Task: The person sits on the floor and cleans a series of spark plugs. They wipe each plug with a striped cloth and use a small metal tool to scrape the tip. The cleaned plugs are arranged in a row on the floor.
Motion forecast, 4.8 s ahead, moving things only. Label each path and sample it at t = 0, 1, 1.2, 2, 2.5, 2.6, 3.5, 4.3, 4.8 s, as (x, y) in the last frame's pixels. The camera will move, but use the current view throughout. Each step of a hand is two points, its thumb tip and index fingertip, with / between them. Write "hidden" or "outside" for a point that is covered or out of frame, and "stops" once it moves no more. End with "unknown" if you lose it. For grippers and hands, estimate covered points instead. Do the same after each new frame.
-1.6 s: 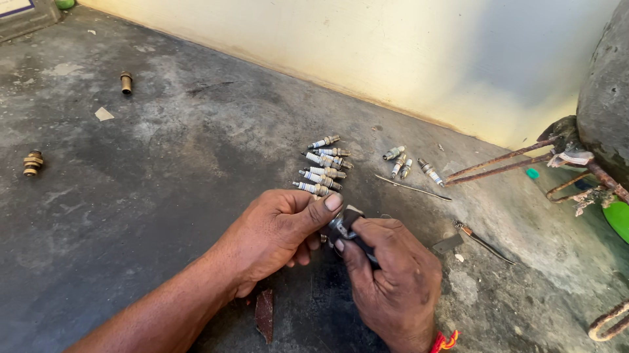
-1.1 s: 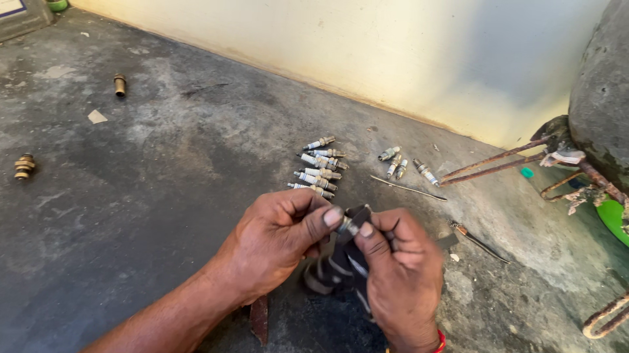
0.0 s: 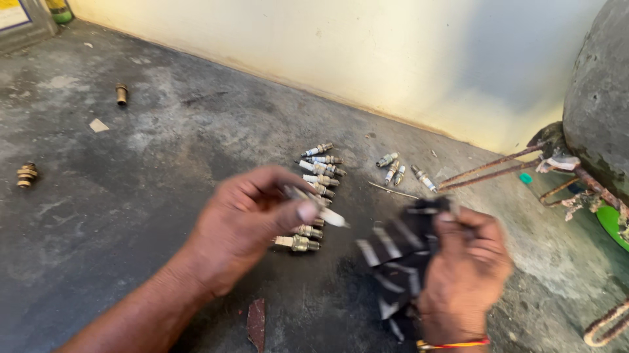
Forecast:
black striped cloth: (403, 260) (401, 266) (400, 265) (399, 255) (396, 258) (394, 258) (361, 244) stops
spark plug: (319, 209) (310, 260) (308, 264) (319, 233) (311, 229) stops
spark plug: (316, 150) (316, 150) (316, 150) (325, 143) (322, 143) (324, 137) stops
spark plug: (324, 160) (324, 160) (324, 160) (332, 148) stops
spark plug: (321, 169) (321, 169) (321, 169) (334, 156) (334, 154) (330, 157) hidden hidden hidden
spark plug: (320, 180) (320, 180) (325, 181) (329, 161) (331, 160) hidden hidden hidden hidden
spark plug: (319, 190) (318, 190) (321, 192) (328, 170) (330, 169) (328, 170) (328, 170) hidden hidden
spark plug: hidden (320, 200) (318, 202) (327, 179) (326, 178) (320, 176) (320, 176) hidden hidden
spark plug: hidden (320, 214) (320, 215) (327, 187) (315, 183) stops
spark plug: hidden (321, 225) (321, 225) (328, 194) (323, 192) stops
spark plug: (308, 231) (316, 235) (313, 235) (321, 211) (323, 208) (322, 207) (313, 202) stops
spark plug: (297, 243) (312, 248) (309, 247) (318, 222) (321, 218) (320, 218) (309, 213) stops
left hand: (310, 207)/(311, 201) (330, 301)/(317, 202) (333, 289)/(317, 187) (339, 260)/(320, 171) (342, 252)/(323, 166) (340, 216)/(307, 145) (351, 145)/(344, 143) (356, 172)/(349, 156) (350, 165)/(343, 157)
right hand: (440, 219)/(454, 214) (417, 214)/(423, 210) (415, 214)/(421, 209) (409, 208)/(416, 204) (403, 208)/(407, 204) (400, 211)/(404, 206) (368, 212)/(373, 214) stops

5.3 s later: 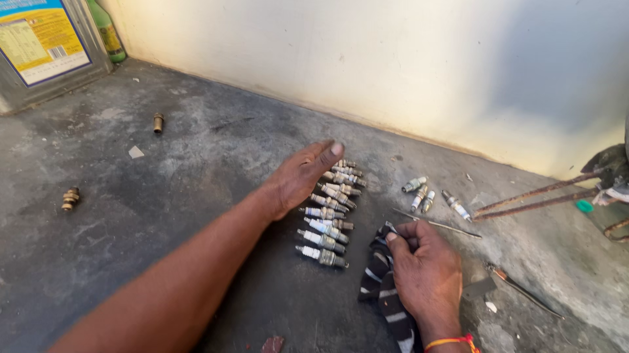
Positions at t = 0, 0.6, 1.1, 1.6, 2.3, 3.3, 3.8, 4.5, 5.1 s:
black striped cloth: (383, 284) (398, 268) (389, 260) (389, 260) (389, 260) (389, 260) (389, 260) (389, 260) (399, 264)
spark plug: (419, 198) (419, 198) (419, 198) (419, 198) (419, 198) (419, 198) (414, 203) (363, 214) (319, 211)
left hand: (339, 148)/(328, 143) (329, 138)/(330, 147) (324, 142)/(334, 149) (335, 145)/(341, 151) (319, 134)/(321, 140) (324, 136)/(326, 139) (317, 134)/(318, 129) (365, 230)/(367, 216) (326, 205)/(327, 217)
right hand: (393, 237)/(399, 237) (422, 235)/(434, 228) (359, 194)/(388, 191) (361, 189)/(384, 181) (387, 180)/(402, 179) (426, 168)/(427, 152) (420, 177)/(428, 176) (386, 207)/(384, 205) (412, 255)/(424, 253)

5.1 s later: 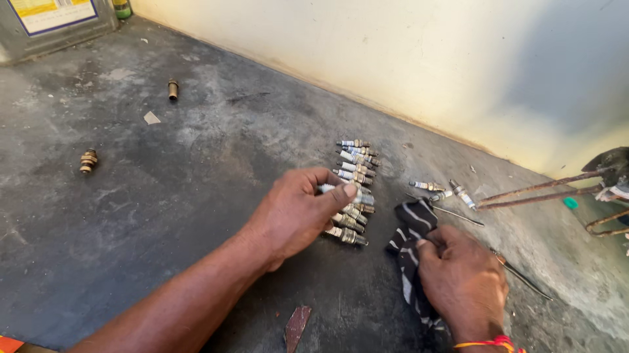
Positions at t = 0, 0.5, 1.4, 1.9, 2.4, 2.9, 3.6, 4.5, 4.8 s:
black striped cloth: (411, 250) (449, 265) (392, 248) (406, 308) (402, 296) (392, 309) (395, 306) (366, 288) (374, 299)
spark plug: (349, 195) (355, 215) (383, 261) (405, 276) (396, 267) (397, 257) (395, 258) (373, 225) (377, 225)
left hand: (355, 190)/(350, 202) (352, 214)/(353, 219) (385, 241)/(375, 273) (407, 289)/(403, 272) (388, 240)/(375, 282) (391, 236)/(377, 278) (390, 273)/(388, 248) (365, 215)/(365, 224) (372, 221)/(371, 223)
right hand: (422, 243)/(432, 241) (494, 243)/(489, 239) (387, 272)/(393, 260) (445, 257)/(437, 257) (417, 274)/(418, 257) (421, 252)/(417, 253) (445, 232)/(437, 242) (381, 238)/(389, 234) (398, 229)/(394, 233)

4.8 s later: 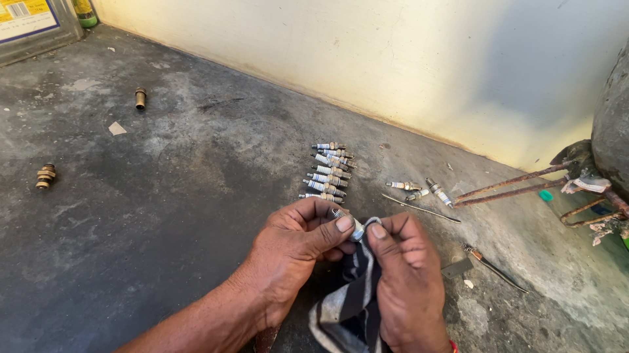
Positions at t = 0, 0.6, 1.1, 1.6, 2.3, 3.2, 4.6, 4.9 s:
black striped cloth: (352, 299) (335, 299) (346, 298) (388, 279) (369, 282) (370, 282) (349, 292) (339, 295)
spark plug: (350, 225) (343, 236) (347, 226) (356, 234) (346, 231) (354, 233) (330, 230) (343, 239)
left hand: (349, 220)/(349, 222) (348, 210)/(344, 237) (358, 223)/(356, 235) (339, 218)/(354, 204) (336, 215)/(355, 195) (345, 226)/(360, 224) (355, 227)/(349, 221) (351, 218)/(342, 242)
right hand: (376, 227)/(372, 231) (347, 245)/(360, 241) (377, 233)/(374, 233) (455, 225)/(447, 222) (401, 232)/(403, 222) (404, 232)/(404, 220) (357, 250)/(364, 230) (350, 255)/(360, 245)

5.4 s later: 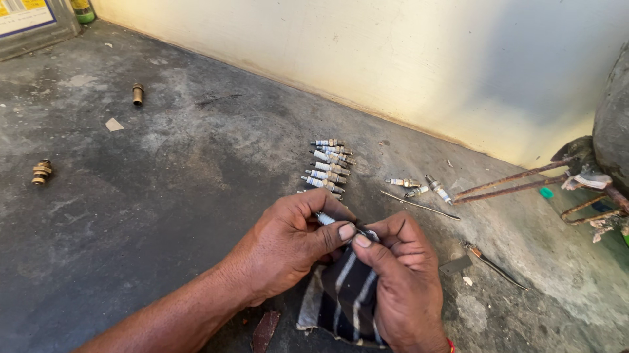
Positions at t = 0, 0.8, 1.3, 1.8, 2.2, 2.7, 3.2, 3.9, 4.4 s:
black striped cloth: (344, 294) (404, 286) (403, 263) (386, 265) (374, 263) (366, 259) (372, 260) (353, 245) (355, 276)
spark plug: (336, 225) (360, 240) (355, 235) (354, 239) (352, 239) (346, 234) (343, 231) (335, 235) (340, 232)
left hand: (355, 226)/(352, 229) (352, 232)/(357, 226) (347, 219)/(366, 224) (354, 243)/(364, 231) (357, 253)/(366, 229) (356, 250)/(360, 214) (350, 246)/(353, 225) (352, 225)/(345, 241) (361, 240)/(359, 242)
right hand: (361, 239)/(367, 235) (399, 237)/(401, 234) (433, 234)/(444, 228) (382, 253)/(390, 240) (377, 256)/(384, 240) (372, 250)/(375, 233) (371, 257)/(379, 241) (361, 254)/(368, 234) (368, 251)/(373, 244)

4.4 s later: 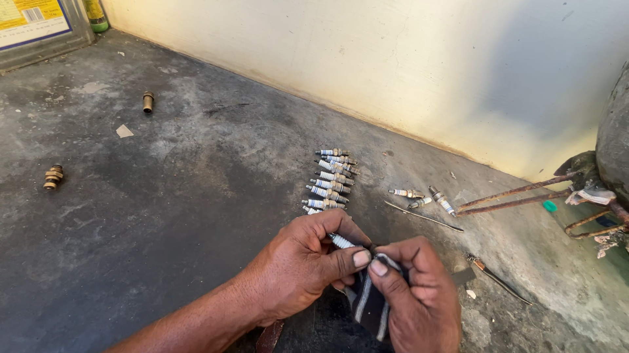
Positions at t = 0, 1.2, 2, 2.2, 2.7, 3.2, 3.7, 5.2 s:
black striped cloth: (370, 296) (364, 307) (500, 286) (497, 289) (432, 280) (417, 273) (417, 273) (443, 271)
spark plug: (348, 246) (350, 270) (325, 253) (321, 251) (322, 262) (322, 262) hidden hidden
spark plug: (442, 201) (442, 201) (442, 201) (442, 201) (442, 201) (440, 194) (410, 238) (371, 263)
left hand: (369, 254)/(366, 256) (362, 245)/(352, 268) (324, 268)/(331, 247) (322, 270)/(329, 240) (328, 254)/(322, 235) (329, 244)/(329, 227) (364, 248)/(360, 226) (372, 259)/(367, 262)
right hand: (375, 265)/(380, 258) (360, 278)/(367, 271) (544, 245)/(557, 249) (511, 240)/(527, 246) (415, 229)/(416, 223) (450, 202)/(450, 196) (415, 246)/(418, 229) (448, 262)/(438, 256)

